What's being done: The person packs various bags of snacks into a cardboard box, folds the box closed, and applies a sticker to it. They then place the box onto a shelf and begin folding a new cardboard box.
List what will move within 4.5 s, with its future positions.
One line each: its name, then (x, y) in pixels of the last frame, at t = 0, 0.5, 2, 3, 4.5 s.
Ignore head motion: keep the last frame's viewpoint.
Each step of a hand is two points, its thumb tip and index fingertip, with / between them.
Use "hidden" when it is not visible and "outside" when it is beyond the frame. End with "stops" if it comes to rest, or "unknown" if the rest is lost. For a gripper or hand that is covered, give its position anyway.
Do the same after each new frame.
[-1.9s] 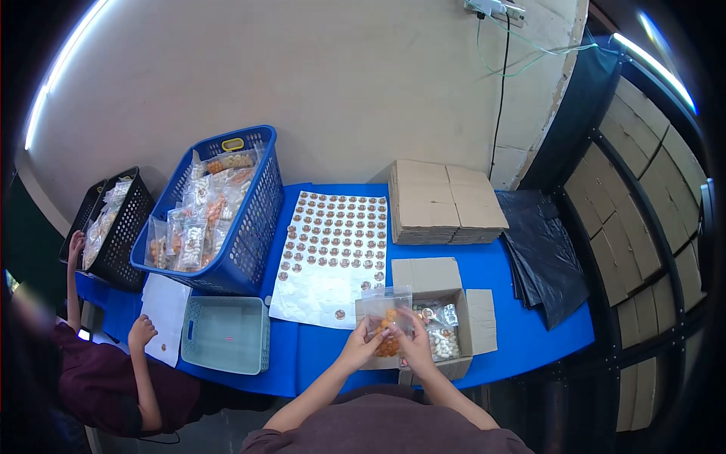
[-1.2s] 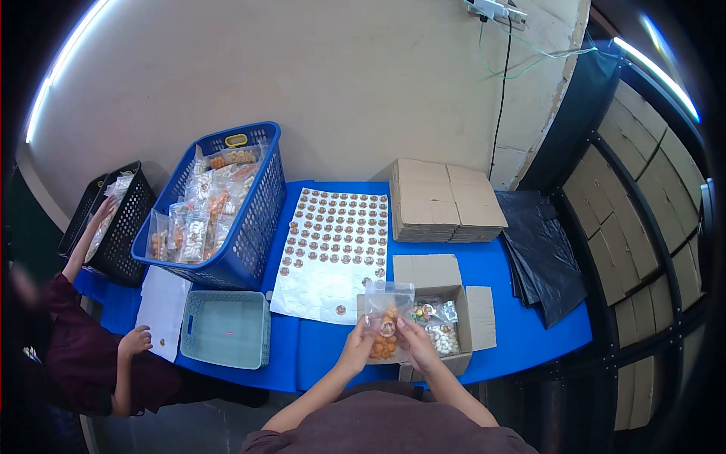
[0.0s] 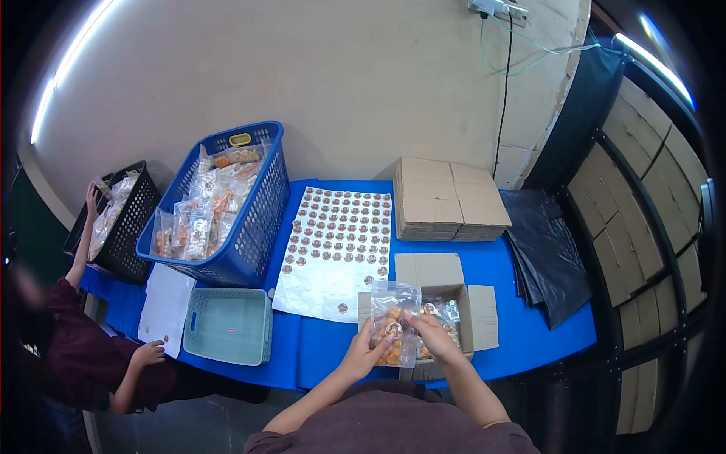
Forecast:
clear bag of orange snacks: (395, 326) (385, 322) (387, 341) (389, 328) (417, 326)
left hand: (391, 339)/(385, 315) (386, 329)/(378, 314) (385, 342)/(382, 336) (354, 320)/(353, 307) (405, 363)/(407, 328)
right hand: (401, 322)/(394, 322) (392, 324)/(385, 320) (398, 340)/(393, 338) (401, 325)/(391, 311) (445, 307)/(437, 302)

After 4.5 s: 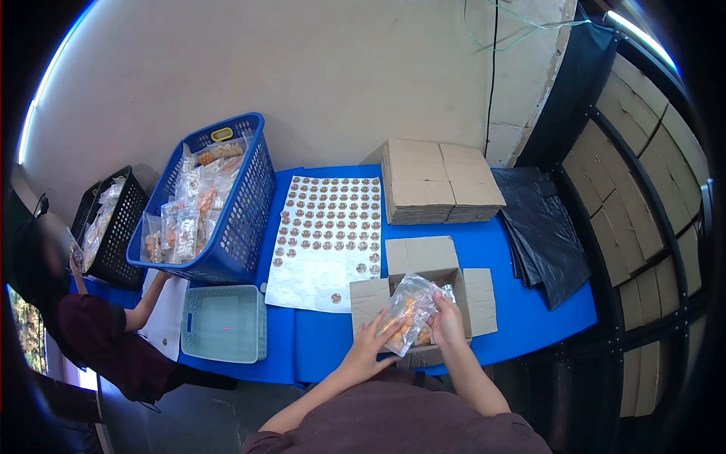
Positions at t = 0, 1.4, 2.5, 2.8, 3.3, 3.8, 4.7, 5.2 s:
clear bag of white snacks: hidden hidden hidden hidden hidden hidden (172, 219) (289, 253)
left hand: (399, 355)/(400, 319) (174, 199)/(175, 189) (211, 258)/(208, 248) (210, 248)/(204, 253) (212, 249)/(210, 250) (195, 242)/(177, 228) (177, 231)/(171, 223) (275, 277)/(280, 275)
right hand: (439, 293)/(430, 288) (418, 328)/(414, 312) (426, 316)/(428, 316) (426, 318)/(430, 315) (424, 320)/(428, 315) (424, 318)/(429, 313) (427, 319)/(432, 313) (418, 306)/(416, 296)

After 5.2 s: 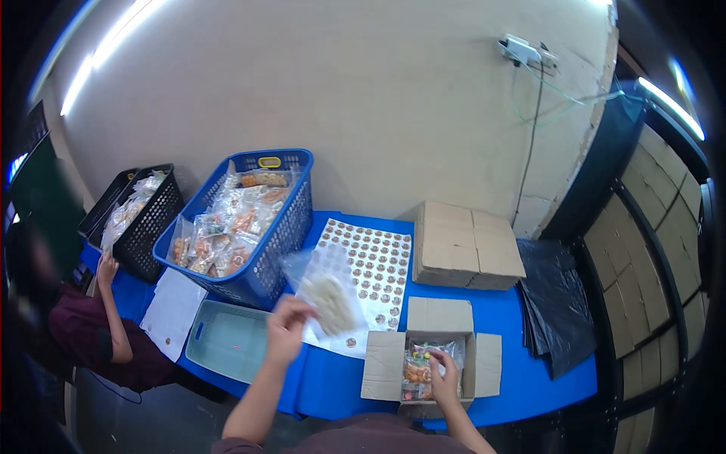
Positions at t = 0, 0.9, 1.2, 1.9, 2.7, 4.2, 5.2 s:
clear bag of white snacks: (326, 294) (393, 377) (393, 372) (396, 376) (397, 373) (388, 372) (454, 390)
left hand: (307, 313)/(313, 313) (388, 385)/(388, 375) (386, 379)/(389, 367) (394, 387)/(392, 371) (398, 381)/(394, 366) (390, 378)/(392, 366) (342, 346)/(353, 338)
right hand: (430, 361)/(431, 353) (392, 381)/(390, 373) (401, 377)/(392, 372) (400, 376)/(394, 370) (402, 371)/(397, 363) (399, 368)/(406, 350) (482, 363)/(483, 358)

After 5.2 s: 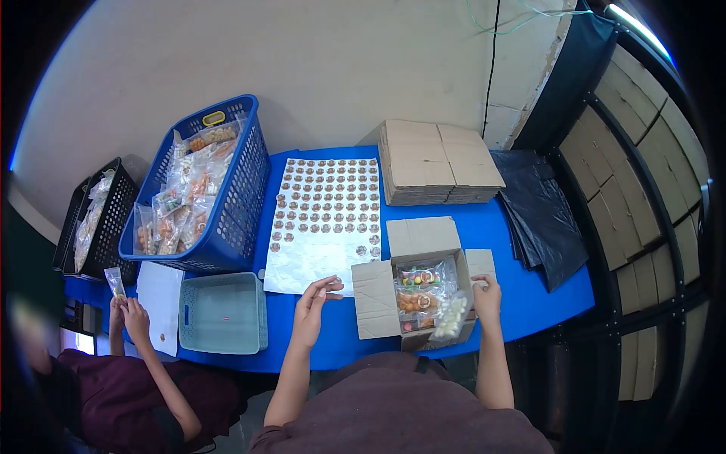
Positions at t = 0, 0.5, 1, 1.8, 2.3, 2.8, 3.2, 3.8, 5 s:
clear bag of white snacks: (454, 314) (425, 311) (426, 312) (421, 310) (422, 309) (422, 310) (421, 311) (437, 308) (437, 308)
clear bag of tan snacks: hidden hidden hidden hidden hidden (207, 168) (217, 152) (390, 314) (374, 317)
left hand: (325, 290)/(335, 278) (302, 282)/(311, 271) (144, 148)/(153, 141) (222, 198)/(217, 177) (220, 191)/(222, 177) (208, 179)/(213, 172) (220, 162)/(216, 159) (383, 306)/(375, 298) (370, 315)/(367, 306)
right hand: (477, 282)/(477, 276) (447, 293)/(455, 288) (462, 277)/(472, 257) (445, 286)/(448, 270) (440, 285)/(445, 271) (444, 284)/(447, 275) (445, 284)/(447, 273) (393, 311)/(391, 305) (380, 308)/(373, 313)

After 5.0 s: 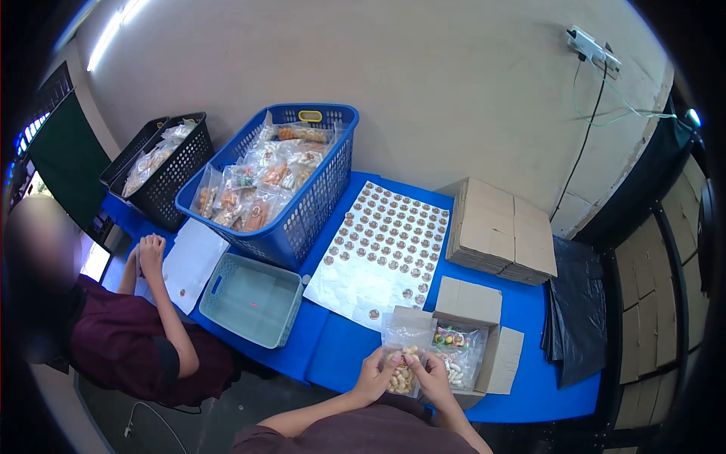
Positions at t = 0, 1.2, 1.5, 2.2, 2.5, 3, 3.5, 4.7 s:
clear bag of tan snacks: (403, 361) (418, 348) (408, 366) (417, 346) (407, 367) (415, 374) (409, 366) (440, 359)
left hand: (400, 358)/(399, 348) (413, 378)/(414, 334) (410, 361)/(415, 353) (423, 386)/(415, 332) (417, 377)/(419, 361) (408, 366)/(419, 354) (415, 376)/(419, 357) (276, 210)/(270, 201)
right hand: (412, 356)/(403, 357) (420, 363)/(426, 339) (419, 360)/(426, 344) (432, 362)/(427, 335) (438, 361)/(445, 338) (451, 361)/(434, 352) (420, 372)/(423, 351) (442, 360)/(463, 343)

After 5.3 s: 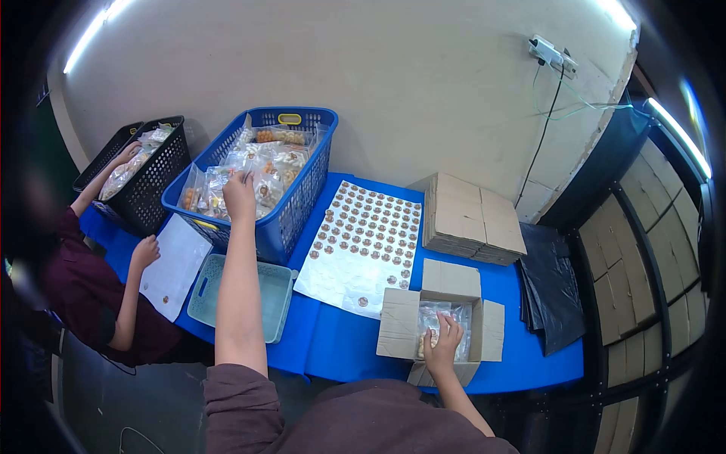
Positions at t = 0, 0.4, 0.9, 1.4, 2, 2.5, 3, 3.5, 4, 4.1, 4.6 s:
clear bag of white snacks: (252, 184) (268, 171) (423, 348) (444, 329) (485, 344) (495, 339) (486, 344) (495, 347) (495, 346) (498, 347) (488, 366)
left hand: (252, 176)/(248, 177) (252, 169)/(248, 168) (419, 332)/(421, 322) (443, 330)/(438, 319) (489, 341)/(483, 343) (497, 339)/(486, 332) (488, 343)/(478, 335) (502, 358)/(496, 337) (498, 345)/(490, 327) (504, 359)/(498, 332) (488, 348)/(492, 342)
right hand: (430, 335)/(440, 314) (452, 339)/(468, 319) (421, 353)/(418, 333) (452, 329)/(448, 318) (493, 343)/(481, 338) (501, 335)/(495, 319) (490, 346)/(479, 339) (500, 343)/(495, 339) (505, 340)/(496, 335) (502, 344)/(492, 341) (494, 351)/(482, 347)

